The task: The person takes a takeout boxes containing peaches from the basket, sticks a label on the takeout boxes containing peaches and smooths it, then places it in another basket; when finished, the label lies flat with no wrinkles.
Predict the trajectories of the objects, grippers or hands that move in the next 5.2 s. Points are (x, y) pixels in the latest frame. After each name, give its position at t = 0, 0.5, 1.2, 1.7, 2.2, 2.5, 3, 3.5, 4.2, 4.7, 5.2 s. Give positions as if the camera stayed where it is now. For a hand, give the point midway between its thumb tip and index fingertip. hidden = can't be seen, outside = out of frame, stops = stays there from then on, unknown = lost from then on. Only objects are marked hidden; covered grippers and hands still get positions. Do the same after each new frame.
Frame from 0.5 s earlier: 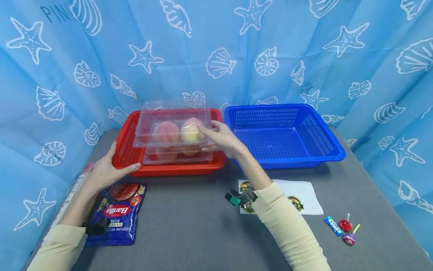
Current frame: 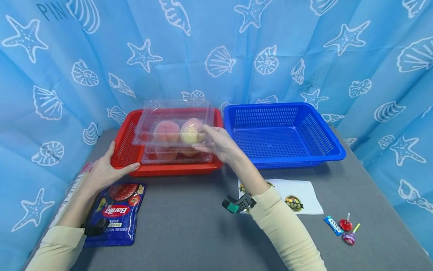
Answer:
clear plastic box of peaches: (172, 127) (168, 129) (191, 171) (194, 212) (194, 221) (194, 216) (194, 213) (194, 213) (198, 213) (194, 213) (194, 213)
round black and gold label: (242, 187) (242, 187) (242, 187) (242, 187) (242, 187) (242, 187) (242, 187) (242, 187) (242, 187) (242, 187) (253, 199)
left hand: (128, 151) (128, 151) (128, 152) (128, 152) (128, 152) (128, 152) (128, 152) (128, 155) (202, 193) (248, 208) (257, 211)
right hand: (202, 131) (207, 132) (235, 179) (241, 215) (237, 228) (235, 224) (234, 219) (248, 215) (272, 187) (276, 194) (277, 200)

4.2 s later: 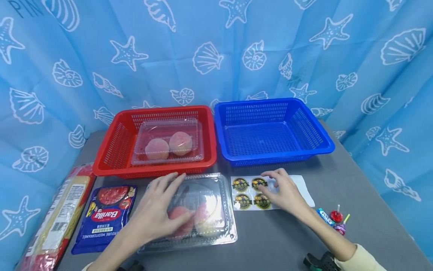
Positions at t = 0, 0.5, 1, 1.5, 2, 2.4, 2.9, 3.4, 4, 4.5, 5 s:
round black and gold label: (259, 184) (259, 184) (263, 190) (262, 190) (262, 189) (262, 189) (261, 189) (259, 191) (261, 181) (254, 173) (233, 175)
round black and gold label: (239, 184) (239, 184) (244, 195) stops
left hand: (193, 192) (240, 205) (249, 208) (265, 212) (264, 214) (264, 214) (264, 215) (264, 215) (265, 210) (259, 221) (188, 202)
right hand: (264, 182) (268, 189) (270, 195) (269, 195) (271, 192) (271, 191) (271, 192) (269, 192) (272, 184) (267, 176) (248, 179)

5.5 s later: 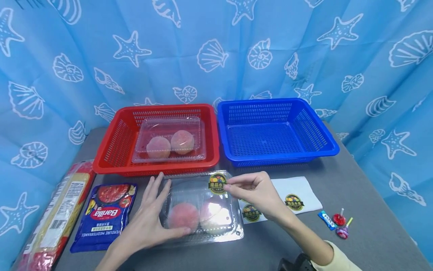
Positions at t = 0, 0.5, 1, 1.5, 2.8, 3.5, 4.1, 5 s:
round black and gold label: (217, 183) (202, 189) (196, 193) stops
left hand: (184, 203) (188, 200) (188, 201) (189, 200) (196, 196) (193, 198) (195, 193) (191, 197)
right hand: (230, 187) (213, 192) (205, 195) (206, 196) (197, 196) (211, 193) (204, 197) (208, 195)

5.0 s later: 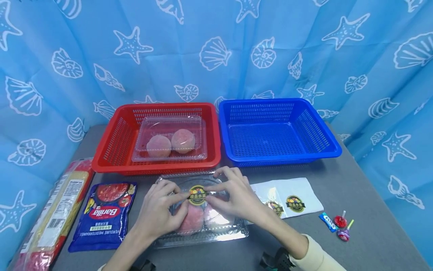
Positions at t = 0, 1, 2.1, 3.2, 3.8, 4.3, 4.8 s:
clear plastic box of peaches: (199, 209) (196, 210) (257, 220) (265, 113) (262, 123) (262, 137) (260, 135)
round black and gold label: (198, 195) (195, 195) (259, 204) (268, 103) (266, 112) (261, 128) (261, 125)
left hand: (192, 198) (157, 179) (229, 152) (237, 158) stops
right hand: (209, 196) (233, 194) (311, 216) (305, 118) (299, 122) (294, 130) (289, 130)

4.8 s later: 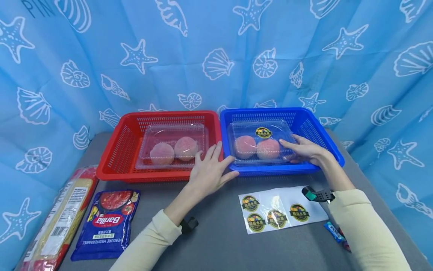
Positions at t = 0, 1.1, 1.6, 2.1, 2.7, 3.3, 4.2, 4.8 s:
clear plastic box of peaches: (173, 147) (173, 147) (173, 147) (173, 147) (174, 146) (178, 144) (162, 134) (177, 206)
right hand: (291, 137) (296, 141) (295, 162) (236, 173) (220, 167) (221, 167) (222, 166) (224, 168)

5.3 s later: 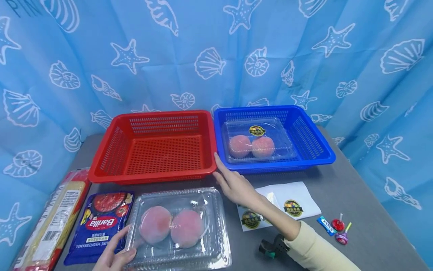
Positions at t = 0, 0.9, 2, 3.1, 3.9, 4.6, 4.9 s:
clear plastic box of peaches: (178, 229) (180, 218) stops
round black and gold label: (244, 201) (244, 201) (244, 201) (246, 199) (248, 195) stops
left hand: (141, 234) (138, 218) (243, 242) (267, 233) (271, 228) stops
right hand: (219, 163) (220, 163) (261, 197) stops

